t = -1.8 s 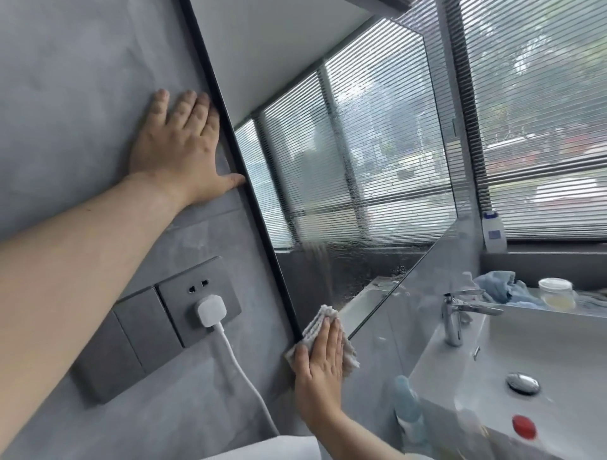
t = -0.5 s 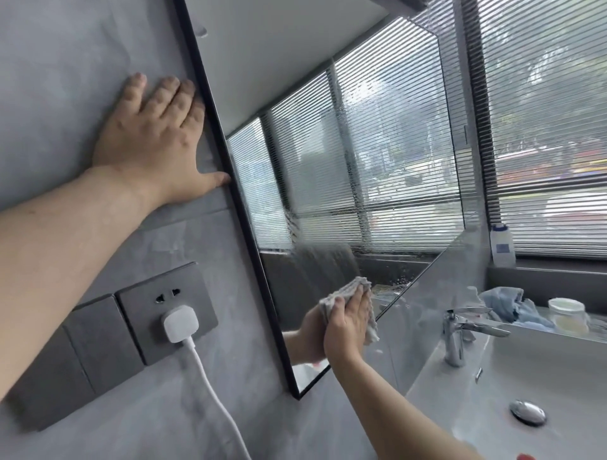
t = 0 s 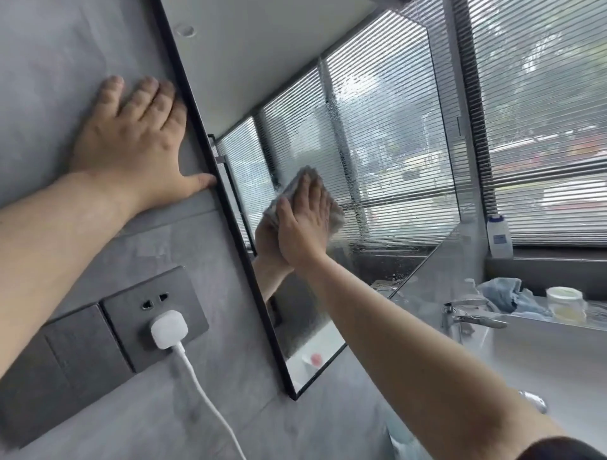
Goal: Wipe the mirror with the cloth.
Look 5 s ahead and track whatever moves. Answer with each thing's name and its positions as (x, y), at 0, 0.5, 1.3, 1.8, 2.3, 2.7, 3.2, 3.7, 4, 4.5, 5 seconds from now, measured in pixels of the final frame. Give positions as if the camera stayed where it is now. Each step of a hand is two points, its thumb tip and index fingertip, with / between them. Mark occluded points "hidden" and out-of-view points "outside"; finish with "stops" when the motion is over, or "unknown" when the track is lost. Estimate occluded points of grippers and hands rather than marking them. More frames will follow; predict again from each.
gray cleaning cloth: (305, 204) (365, 266) (312, 206) (373, 289) (325, 244) (286, 284) (308, 350) (325, 281) (286, 203) (284, 255) (252, 141)
right hand: (286, 197)/(313, 174) (354, 248)/(372, 237) (296, 205)/(313, 181) (369, 279)/(384, 269) (309, 242)/(325, 218) (256, 305)/(276, 260) (283, 359)/(316, 323) (310, 274)/(335, 252) (258, 211)/(279, 168) (268, 287)/(256, 241) (231, 165)/(227, 115)

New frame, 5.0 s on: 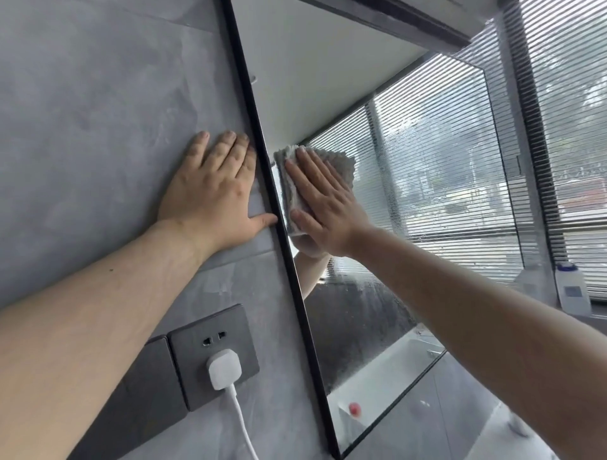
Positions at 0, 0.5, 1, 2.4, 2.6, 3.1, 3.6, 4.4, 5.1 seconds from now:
gray cleaning cloth: (313, 185) (329, 274) (296, 142) (294, 129) (293, 130) (268, 37) (294, 23) (333, 133) (354, 82)
left hand: (279, 214)/(246, 140) (278, 214)/(246, 143) (274, 216)/(241, 151) (267, 191)/(244, 169) (247, 132)/(230, 86) (256, 125)/(237, 37) (255, 106)/(234, 31) (258, 106)/(229, 13) (257, 106)/(230, 12)
right hand: (292, 207)/(291, 160) (310, 304)/(300, 254) (271, 165)/(275, 119) (274, 147)/(270, 98) (275, 149)/(270, 99) (248, 53)/(242, 2) (274, 33)/outside (320, 145)/(320, 105) (335, 81)/(344, 51)

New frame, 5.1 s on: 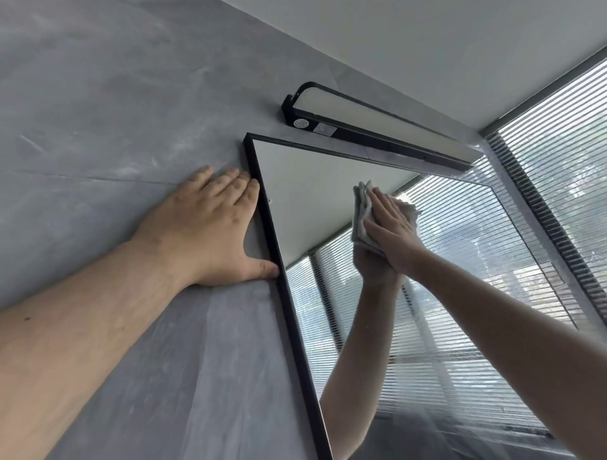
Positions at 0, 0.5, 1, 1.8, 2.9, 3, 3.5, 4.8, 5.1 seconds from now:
gray cleaning cloth: (382, 218) (335, 301) (326, 212) (310, 206) (304, 197) (318, 186) (426, 235) (381, 282) (337, 283)
left hand: (285, 263)/(257, 172) (285, 263)/(256, 173) (285, 265)/(256, 171) (285, 265)/(256, 171) (286, 266)/(257, 176) (285, 265)/(256, 177) (285, 267)/(257, 178) (287, 266)/(254, 180) (289, 274)/(256, 190)
right hand: (363, 219)/(367, 189) (323, 324)/(309, 266) (303, 221)/(304, 180) (287, 217)/(289, 173) (283, 206)/(283, 166) (296, 192)/(298, 157) (405, 228)/(377, 225) (357, 282)/(369, 244) (321, 292)/(318, 246)

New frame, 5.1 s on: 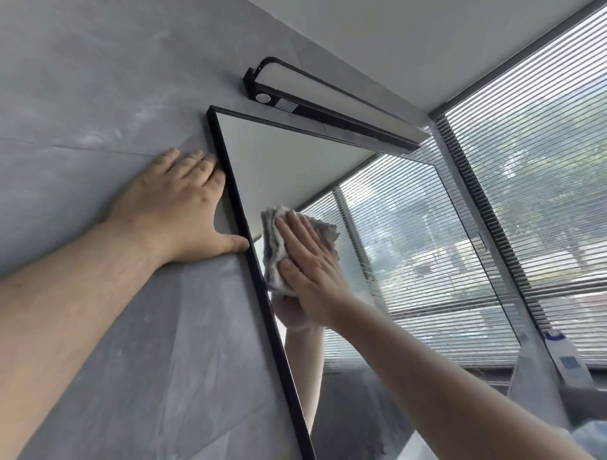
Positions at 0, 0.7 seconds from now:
gray cleaning cloth: (298, 247) (364, 280)
left hand: (255, 239)/(222, 162) (263, 259)/(226, 173)
right hand: (283, 254)/(280, 215) (377, 277)/(374, 253)

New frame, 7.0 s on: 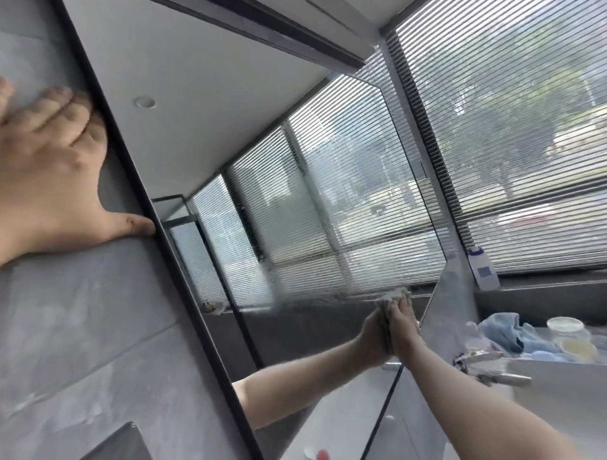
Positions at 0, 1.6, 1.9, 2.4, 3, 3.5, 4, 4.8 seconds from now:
gray cleaning cloth: (396, 316) (314, 417) (338, 366) outside (235, 299) (304, 410) (326, 299) (222, 248)
left hand: (382, 303)/(382, 299) (153, 228)/(80, 142) (179, 258)/(109, 155) (184, 267)/(112, 162) (181, 263)/(118, 157) (180, 262)/(113, 160) (182, 263)/(118, 159) (177, 262)/(120, 160)
right hand: (388, 304)/(392, 303) (293, 437)/(306, 377) (323, 369)/(336, 323) outside/(319, 451) (205, 323)/(210, 267) (290, 430)/(284, 371) (313, 297)/(325, 271) (199, 272)/(187, 223)

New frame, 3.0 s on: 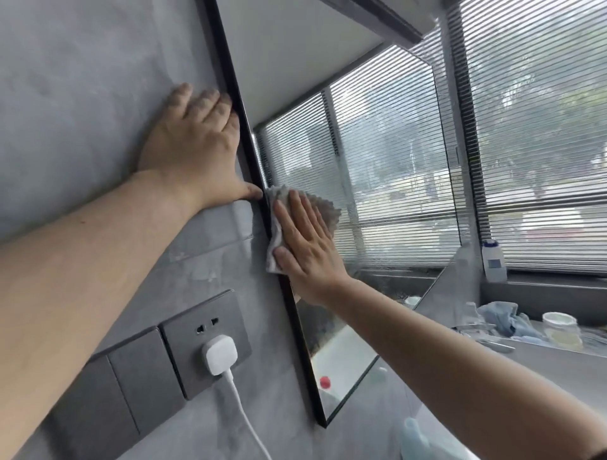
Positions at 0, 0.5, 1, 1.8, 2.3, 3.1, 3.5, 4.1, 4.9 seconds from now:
gray cleaning cloth: (300, 226) (335, 317) (359, 246) (296, 185) (299, 189) (265, 20) (293, 145) outside (308, 76)
left hand: (269, 190)/(231, 101) (268, 189)/(228, 103) (270, 190)/(231, 103) (268, 188)/(232, 104) (261, 188)/(223, 122) (256, 134)/(220, 40) (238, 89)/outside (242, 88)/outside (240, 87)/outside
right hand: (278, 237)/(282, 200) (324, 328)/(323, 288) (350, 241)/(360, 225) (278, 200)/(270, 162) (286, 210)/(274, 168) (239, 20)/outside (279, 159)/(271, 117) outside (293, 79)/(289, 41)

